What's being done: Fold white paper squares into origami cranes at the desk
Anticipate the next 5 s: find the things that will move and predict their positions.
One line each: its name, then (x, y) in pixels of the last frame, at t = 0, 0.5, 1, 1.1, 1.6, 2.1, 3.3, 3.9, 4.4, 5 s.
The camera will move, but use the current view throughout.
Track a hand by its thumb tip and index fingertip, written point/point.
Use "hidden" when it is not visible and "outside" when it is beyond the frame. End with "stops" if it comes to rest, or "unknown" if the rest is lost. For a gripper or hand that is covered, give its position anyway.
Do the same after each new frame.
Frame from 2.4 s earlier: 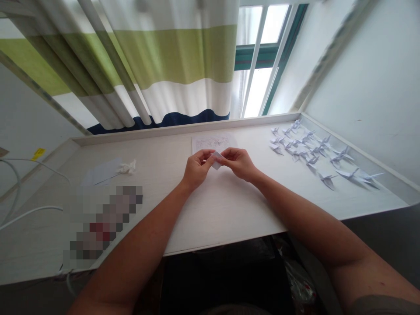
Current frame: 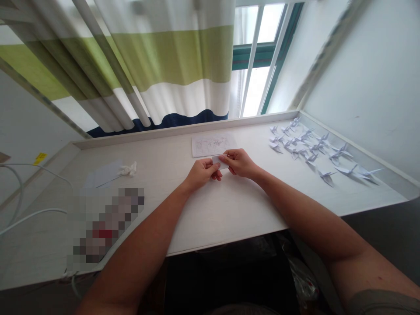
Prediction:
small folded white paper: (219, 163) (221, 172) (218, 173) (218, 174) (219, 173) (219, 172) (219, 172) (221, 173) stops
left hand: (225, 163)/(218, 172) (216, 172)/(214, 165) (216, 173)/(218, 175) (215, 174)/(218, 176) (216, 174)/(215, 177) (216, 174)/(215, 177) (212, 180)/(216, 183) (218, 195)/(222, 185) (217, 193)/(222, 184) (215, 192)/(221, 185)
right hand: (217, 156)/(225, 165) (220, 169)/(222, 166) (223, 176)/(223, 177) (223, 175)/(222, 177) (221, 170)/(220, 173) (221, 170)/(221, 172) (223, 171)/(224, 174) (221, 171)/(223, 173) stops

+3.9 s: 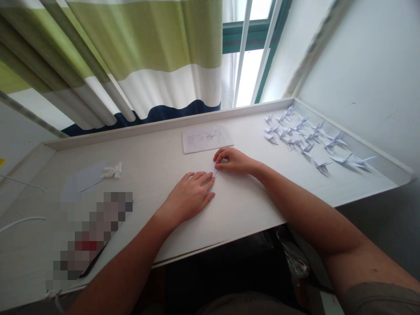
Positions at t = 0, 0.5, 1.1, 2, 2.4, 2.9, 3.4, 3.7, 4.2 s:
left hand: (213, 193)/(217, 182) (211, 191)/(217, 180) (210, 190)/(215, 182) (210, 185)/(209, 187) (211, 188)/(209, 185) stops
right hand: (215, 167)/(217, 169) (214, 168)/(216, 168) (213, 168)/(215, 168) (213, 176)/(214, 175) (213, 177)/(214, 177) (212, 176)/(215, 176) (212, 176)/(214, 175) (212, 177)/(214, 174) (213, 170)/(217, 173)

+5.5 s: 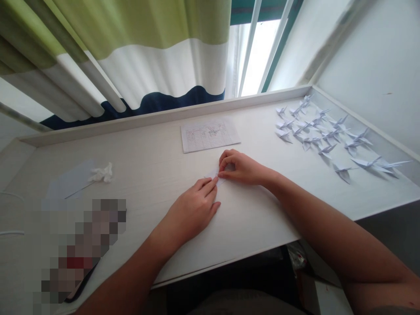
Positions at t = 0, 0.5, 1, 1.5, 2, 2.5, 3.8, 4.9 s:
small folded white paper: (216, 175) (216, 175) (215, 173) (216, 175) (216, 176) (216, 178) (217, 182) (219, 183)
left hand: (219, 201)/(218, 189) (219, 203)/(219, 188) (218, 203)/(217, 190) (219, 201)/(219, 191) (219, 202)/(218, 193) (215, 194)/(215, 190) (213, 186)/(215, 185) (212, 187)/(214, 186)
right hand: (219, 174)/(222, 176) (219, 175)/(222, 171) (221, 169)/(220, 165) (220, 174)/(219, 167) (218, 176)/(218, 166) (221, 170)/(213, 165) (219, 174)/(216, 181) (218, 176)/(222, 181)

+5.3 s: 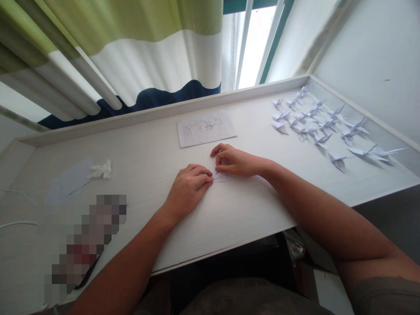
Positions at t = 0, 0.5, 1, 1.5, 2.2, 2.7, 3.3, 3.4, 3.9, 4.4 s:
small folded white paper: (217, 175) (216, 172) (218, 172) (217, 171) (217, 173) (217, 171) (221, 167) stops
left hand: (211, 180)/(214, 184) (214, 185)/(220, 184) (213, 185)/(221, 181) (215, 188)/(220, 186) (217, 190)/(220, 187) (214, 180)/(218, 172) (214, 180)/(220, 170) stops

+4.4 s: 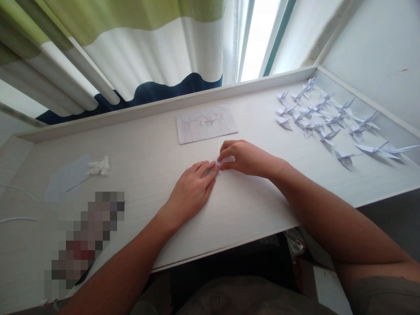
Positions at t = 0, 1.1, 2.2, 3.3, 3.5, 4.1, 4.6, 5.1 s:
small folded white paper: (220, 164) (215, 167) (214, 164) (216, 164) (216, 164) (216, 164) (214, 164) (209, 166)
left hand: (215, 179)/(222, 170) (212, 178)/(218, 166) (212, 172)/(213, 174) (216, 183)/(217, 174) (216, 184)/(218, 173) (204, 186)/(218, 176) (211, 182)/(218, 174) (204, 172)/(201, 166)
right hand: (221, 166)/(217, 166) (220, 168)/(217, 167) (219, 161)/(218, 164) (215, 159)/(216, 158) (214, 160)/(214, 158) (215, 160)/(213, 159) (215, 160)/(213, 159) (214, 163)/(218, 161)

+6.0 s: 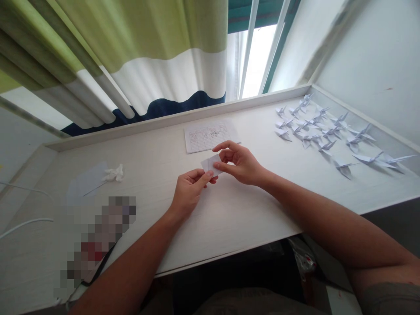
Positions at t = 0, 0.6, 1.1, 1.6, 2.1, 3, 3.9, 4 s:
left hand: (214, 170)/(214, 177) (221, 174)/(225, 178) (225, 177)/(226, 182) (207, 168)/(210, 168) (210, 168)/(208, 162) (217, 173)/(208, 175) (218, 174)/(212, 169) (219, 174)/(216, 170)
right hand: (213, 165)/(214, 155) (213, 172)/(214, 157) (210, 171)/(211, 162) (217, 168)/(218, 170) (216, 172)/(211, 174) (210, 170)/(217, 165) stops

